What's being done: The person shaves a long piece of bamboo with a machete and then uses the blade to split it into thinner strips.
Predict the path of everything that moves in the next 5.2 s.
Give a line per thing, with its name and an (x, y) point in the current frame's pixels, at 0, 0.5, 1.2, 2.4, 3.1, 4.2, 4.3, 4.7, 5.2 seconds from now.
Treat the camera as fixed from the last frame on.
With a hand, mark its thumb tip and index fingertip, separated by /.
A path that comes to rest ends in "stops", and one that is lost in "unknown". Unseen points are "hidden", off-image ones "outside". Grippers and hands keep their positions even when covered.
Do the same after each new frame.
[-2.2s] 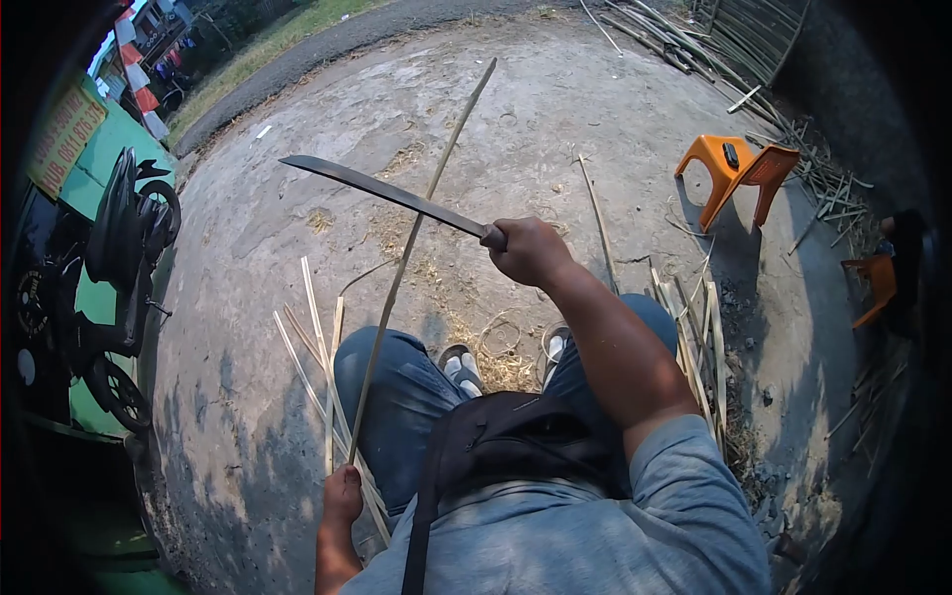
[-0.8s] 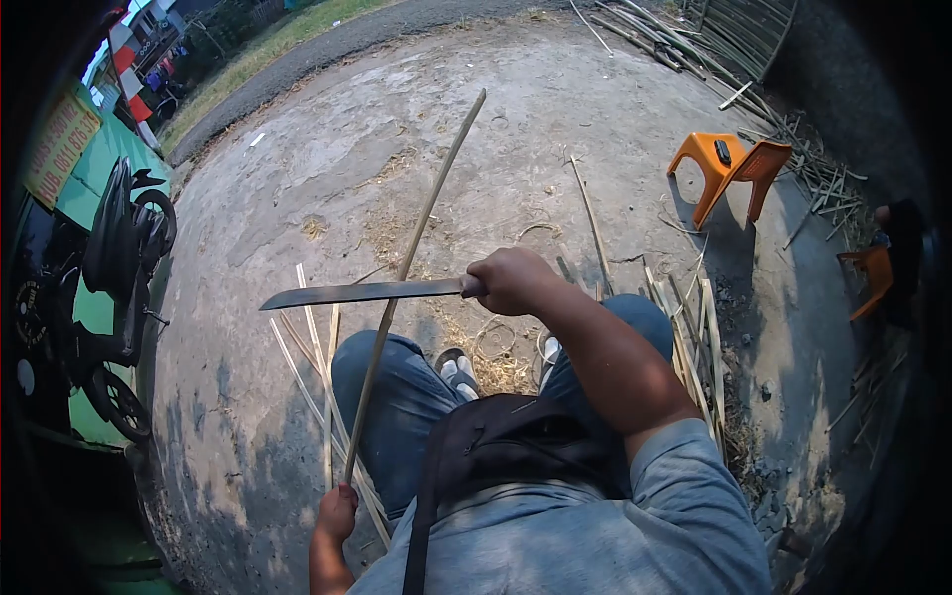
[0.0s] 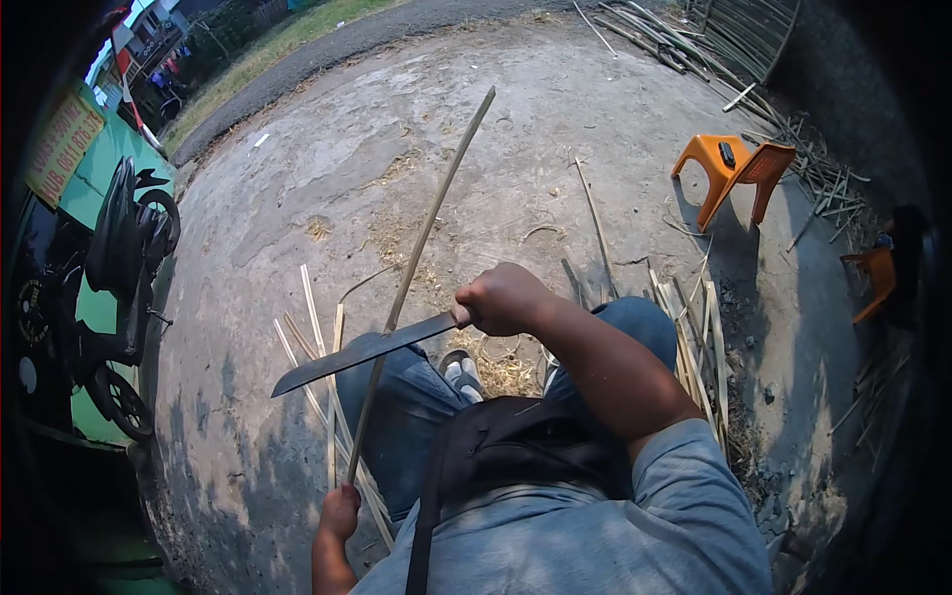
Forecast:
machete: (384, 342) (386, 250) (380, 263) (393, 252) (395, 239) (394, 252) (380, 292) (412, 201) (380, 308)
long bamboo strip: (408, 277) (399, 273) (404, 272) (405, 284) (405, 282) (407, 280) (409, 280) (414, 278) (423, 290)
right hand: (464, 311)/(477, 306) (469, 290)/(487, 274) (476, 285)/(488, 279) (473, 267)/(488, 265) (483, 254)/(490, 255) (486, 278)/(487, 271) (470, 297)/(481, 292) (498, 240)/(502, 239) (459, 294)/(474, 289)

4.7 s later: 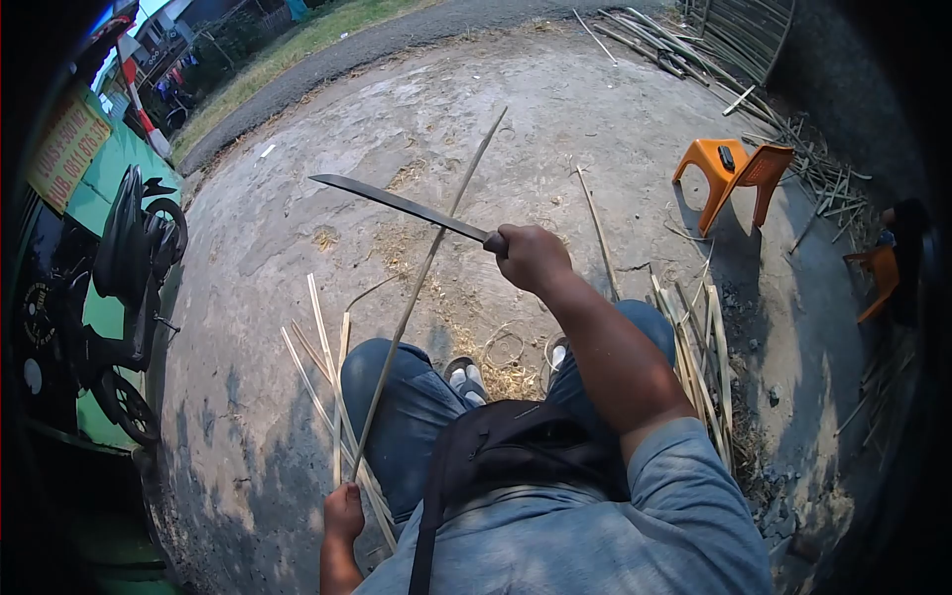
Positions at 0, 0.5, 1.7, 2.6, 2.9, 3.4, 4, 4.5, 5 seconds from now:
machete: (415, 210) (384, 314) (379, 321) (401, 218) (375, 324) (412, 231) (418, 227) (409, 221) (388, 274)
right hand: (498, 247)/(502, 246) (461, 299)/(476, 295) (462, 297)/(475, 296) (482, 246)/(493, 249) (464, 304)/(476, 299) (500, 263)/(501, 263) (499, 258)/(499, 256) (494, 246)/(504, 249) (477, 266)/(493, 269)

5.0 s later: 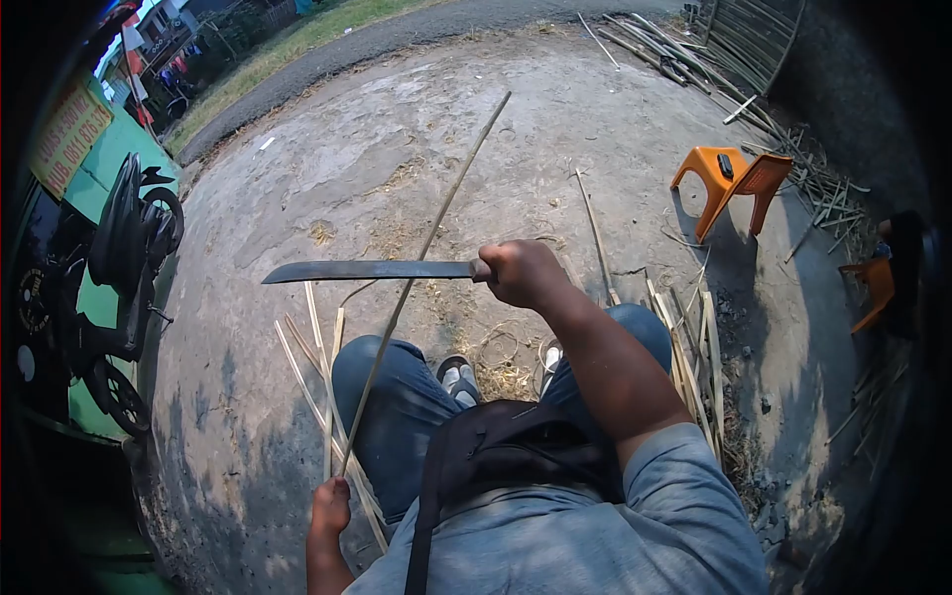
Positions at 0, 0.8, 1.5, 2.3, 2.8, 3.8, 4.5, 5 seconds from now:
machete: (387, 269) (380, 248) (353, 187) (433, 192) (439, 188) (421, 238) (406, 276) (438, 185)
long bamboo strip: (412, 277) (396, 266) (415, 287) (416, 282) (421, 285) (418, 279) (415, 288) (414, 280)
left hand: (340, 475)/(345, 496) (341, 487)/(348, 503) (341, 507)/(343, 525) (349, 493)/(353, 515) (350, 492)/(352, 511) (354, 491)/(356, 509) (343, 488)/(351, 514) (342, 488)/(354, 514)
right hand: (476, 264)/(491, 267) (485, 249)/(496, 249) (482, 227)/(495, 227) (520, 234)/(521, 231) (525, 241)/(523, 233) (522, 248)/(525, 244) (500, 275)/(509, 274) (518, 234)/(525, 228)

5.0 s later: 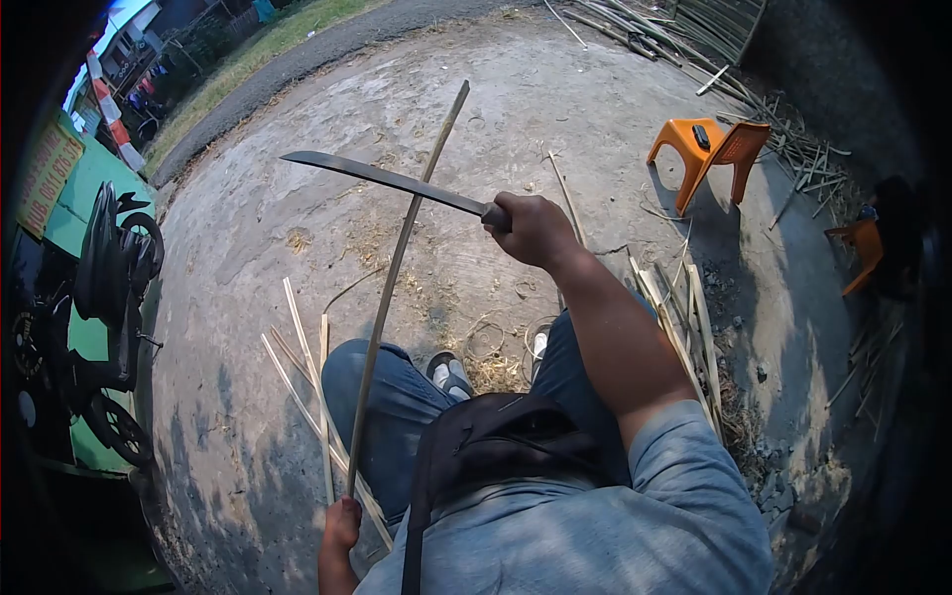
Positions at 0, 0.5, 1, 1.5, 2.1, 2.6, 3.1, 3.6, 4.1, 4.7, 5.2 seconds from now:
machete: (402, 183) (361, 266) (383, 209) (368, 217) (360, 255) (363, 270) (389, 240) (392, 214) (365, 323) (358, 291) (370, 273)
right hand: (489, 225)/(496, 218) (449, 275)/(458, 252) (464, 236)/(483, 232) (448, 249)/(462, 238) (446, 262)/(463, 248) (440, 266)/(463, 284) (457, 238)/(477, 275) (465, 223)/(480, 262) (429, 298)/(455, 314) (443, 302)/(460, 281) (454, 276)/(474, 265)

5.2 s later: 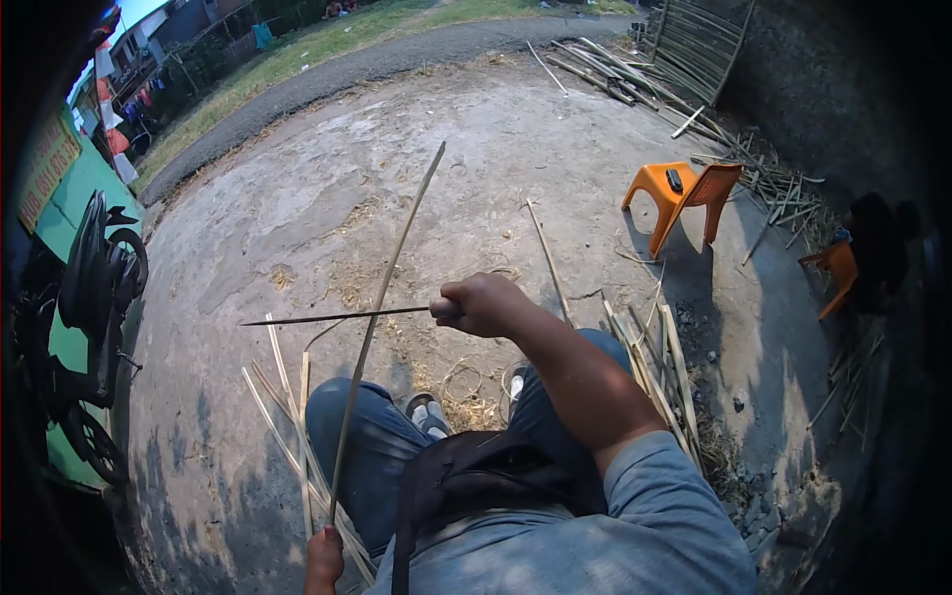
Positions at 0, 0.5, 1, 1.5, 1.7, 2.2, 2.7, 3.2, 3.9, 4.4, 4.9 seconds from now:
machete: (357, 314) (355, 316) (352, 342) (349, 344) (355, 309) (353, 346) (355, 331) (345, 315) (353, 321) (353, 300) (347, 317)
long bamboo strip: (372, 324) (374, 327) (375, 331) (375, 333) (375, 333) (381, 336) (382, 341) (376, 330) stops
right hand: (436, 320)/(455, 310) (436, 314)/(453, 311) (438, 327)/(451, 323) (428, 335)/(444, 331) (440, 313)/(450, 311) (438, 334)/(448, 328) (441, 327)/(450, 324) (430, 318)/(443, 315) (436, 320)/(451, 319) (437, 309)/(443, 309) (436, 319)/(441, 318)

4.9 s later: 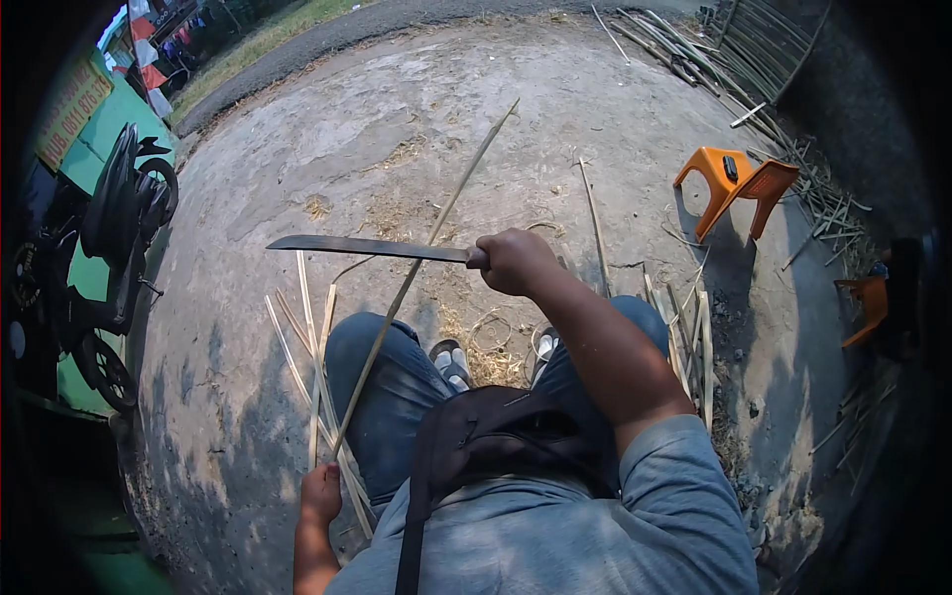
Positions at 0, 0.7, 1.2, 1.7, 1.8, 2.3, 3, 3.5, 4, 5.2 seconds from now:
machete: (385, 248) (381, 265) (384, 264) (394, 259) (396, 253) (387, 268) (395, 229) (405, 225) (381, 281) (414, 182)
right hand: (481, 262)/(485, 261) (480, 276)/(484, 276) (475, 267)/(484, 267) (488, 261)/(493, 262) (491, 260)/(495, 260) (492, 271)/(490, 270) (493, 245)/(496, 244) (505, 240)/(508, 238) (483, 268)/(488, 262) (513, 224)/(514, 221)

